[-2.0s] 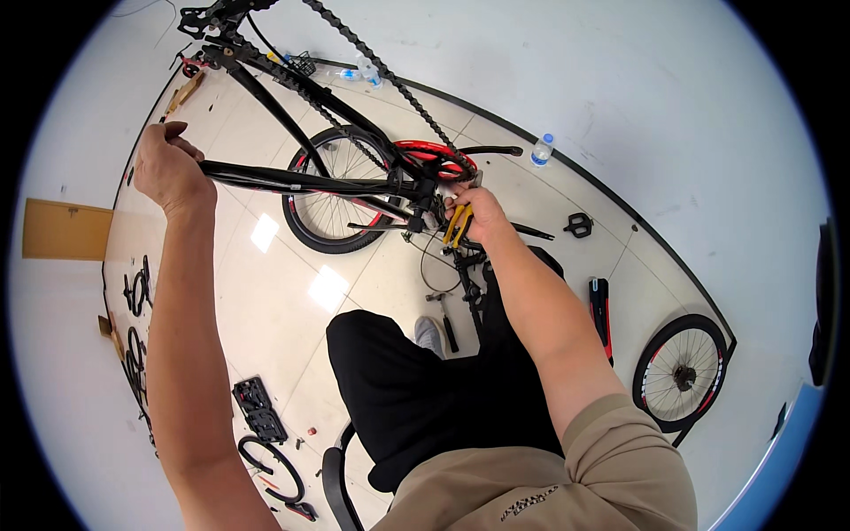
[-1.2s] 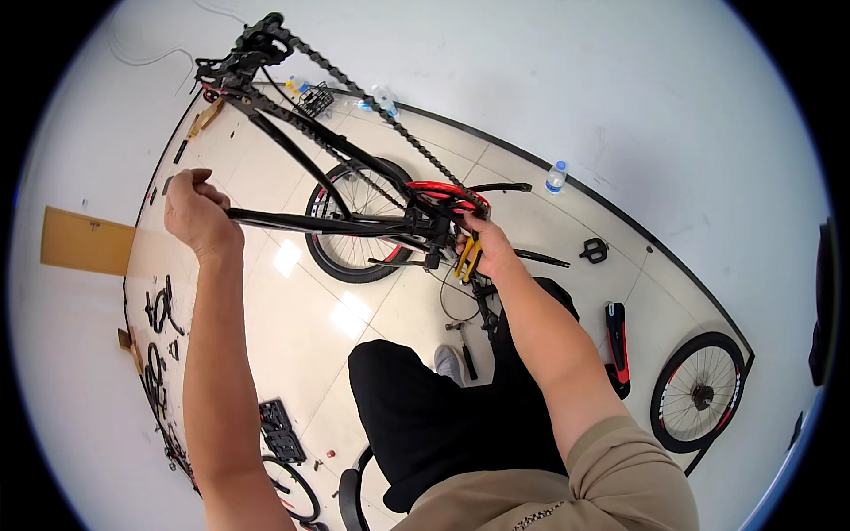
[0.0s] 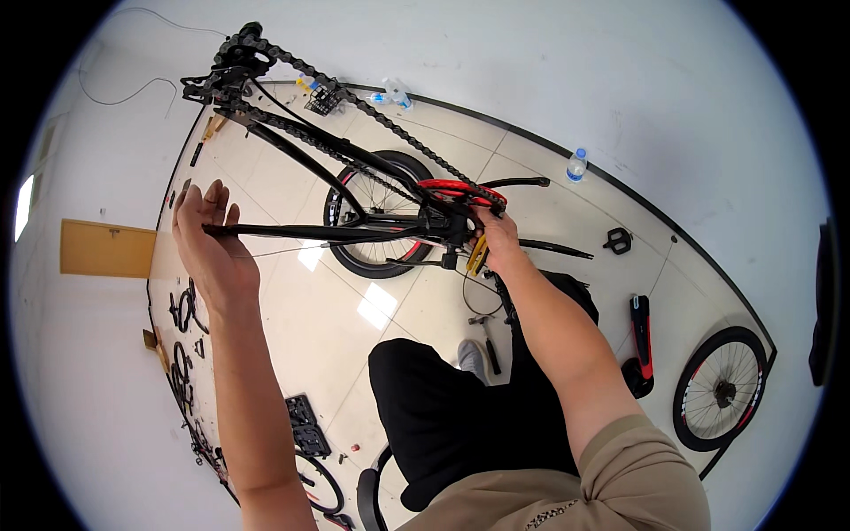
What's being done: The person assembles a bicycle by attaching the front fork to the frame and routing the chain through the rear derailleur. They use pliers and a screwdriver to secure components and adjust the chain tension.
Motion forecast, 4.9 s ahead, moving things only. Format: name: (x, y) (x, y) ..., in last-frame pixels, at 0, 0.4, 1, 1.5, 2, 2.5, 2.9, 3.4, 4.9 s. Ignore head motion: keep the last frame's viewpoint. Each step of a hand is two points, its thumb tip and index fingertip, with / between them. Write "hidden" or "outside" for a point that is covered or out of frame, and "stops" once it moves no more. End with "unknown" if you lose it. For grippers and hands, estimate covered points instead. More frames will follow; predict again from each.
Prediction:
black bicycle frame: (432, 226) (436, 224) (472, 231) (485, 228) (508, 204) (517, 213) (519, 217) (515, 222) (488, 226)
yellow-handled pliers: (479, 248) (481, 247) (502, 256) (508, 255) (514, 250) (522, 261) (525, 267) (517, 269) hidden
bicycle chain: (376, 117) (376, 117) (376, 117) (391, 106) (427, 133) outside (441, 74) (447, 59) outside
left hand: (191, 192)/(195, 187) (239, 321)/(239, 299) (424, 202)/(417, 194) (388, 188)/(394, 180) (407, 175)/(400, 161) (392, 179)/(384, 171) (401, 177)/(387, 161) (388, 168)/(380, 160) (422, 197)/(418, 194)
right hand: (477, 204)/(477, 210) (481, 204)/(478, 208) (500, 206)/(492, 212) (508, 204)/(496, 212) (507, 192)/(493, 198) (516, 204)/(504, 210) (525, 207)/(508, 213) (516, 205)/(503, 211) (522, 202)/(507, 210)

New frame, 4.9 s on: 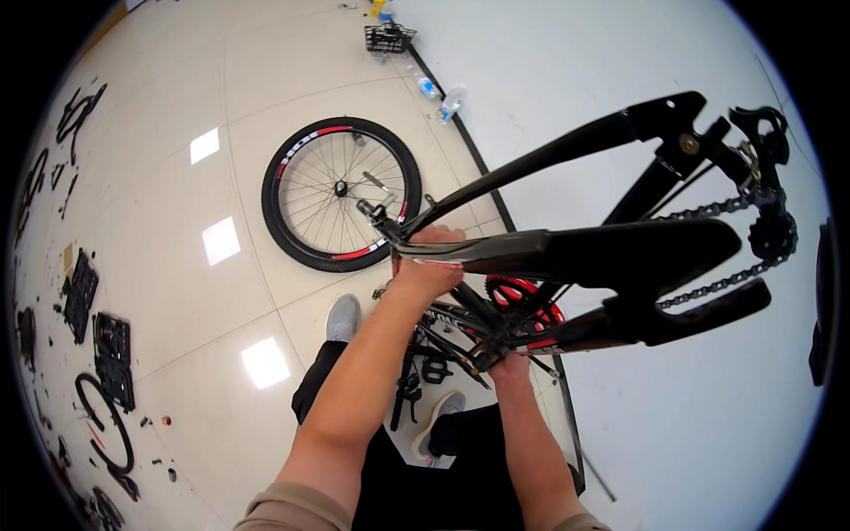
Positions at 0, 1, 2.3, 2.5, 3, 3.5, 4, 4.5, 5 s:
black bicycle frame: (491, 323) (507, 327) (482, 337) (486, 332) (506, 324) (527, 302) (556, 316) (554, 317) (555, 297)
yellow-handled pliers: hidden hidden hidden hidden hidden hidden (508, 371) (620, 323) (721, 311)
bicycle chain: (697, 212) (700, 223) (625, 202) (635, 205) (631, 223) (650, 222) (642, 227) (650, 230) (651, 236)
left hand: (464, 253)/(462, 247) (520, 228)/(523, 221) (542, 214)/(554, 228) (546, 220)/(554, 233) (540, 228)/(537, 227) (545, 241)/(559, 266) (531, 229)/(556, 250) (536, 224)/(569, 238) (553, 235)/(570, 245)
right hand: (521, 317)/(500, 311) (525, 314)/(502, 307) (502, 318)/(496, 310) (499, 319)/(494, 309) (505, 316)/(492, 306) (506, 318)/(493, 305) (520, 340)/(519, 340) (593, 291)/(586, 286) (730, 250)/(711, 249)

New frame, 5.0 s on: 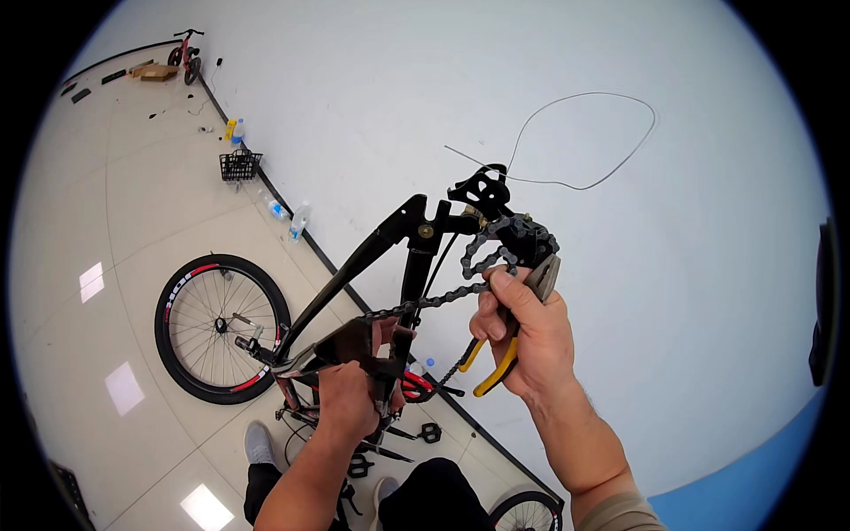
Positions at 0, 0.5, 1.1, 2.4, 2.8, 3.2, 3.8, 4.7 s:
black bicycle frame: (392, 365) (399, 362) (398, 363) (400, 363) (392, 364) (395, 368) (427, 409) (457, 429)
yellow-handled pliers: (518, 319) (558, 275) (493, 300) (623, 171) (591, 211) (581, 223) (559, 224) (522, 214)
bicycle chain: (471, 285) (477, 266) (444, 303) (499, 229) (499, 229) (493, 242) stops
left hand: (370, 324)/(393, 324) (360, 332)/(395, 321) (364, 326)/(398, 322) (394, 328)/(408, 316) (361, 321)/(392, 316) (347, 325)/(390, 316) (348, 417)/(330, 385) (479, 219)/(471, 194)
right hand: (505, 275)/(491, 282) (517, 274)/(517, 271) (492, 287)/(473, 272) (580, 160)/(582, 149) (573, 158)/(564, 165) (575, 163)/(564, 172) (561, 168)/(535, 180) (521, 156)/(506, 173)

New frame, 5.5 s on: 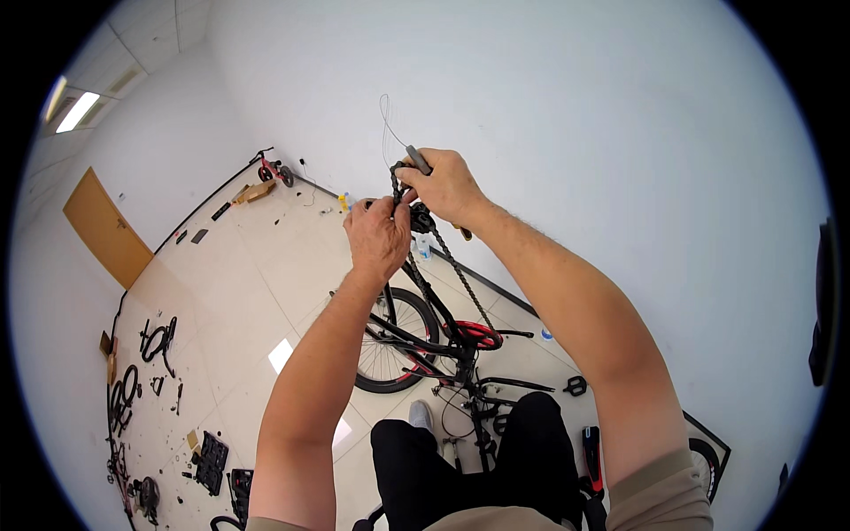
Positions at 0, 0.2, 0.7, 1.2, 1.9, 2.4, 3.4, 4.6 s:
yellow-handled pliers: (432, 183) (482, 208) (492, 446) (512, 454) (527, 383) (491, 286) (509, 314) (491, 210)
bicycle chain: (432, 232) (443, 251) (444, 262) (428, 255) (451, 250) (457, 248) (447, 250) (445, 229)
left hand: (406, 202)/(396, 214) (399, 203)/(391, 213) (391, 196)/(385, 201) (378, 190)/(373, 196) (403, 193)/(398, 203) (411, 192)/(406, 200) (411, 199)/(404, 207) (418, 209)/(418, 201)
right hand: (403, 173)/(408, 178) (448, 174)/(448, 184) (492, 427)/(485, 429) (510, 428)/(503, 429) (513, 357)/(507, 360) (472, 288)/(480, 290) (486, 293)/(484, 294) (459, 201)/(465, 202)

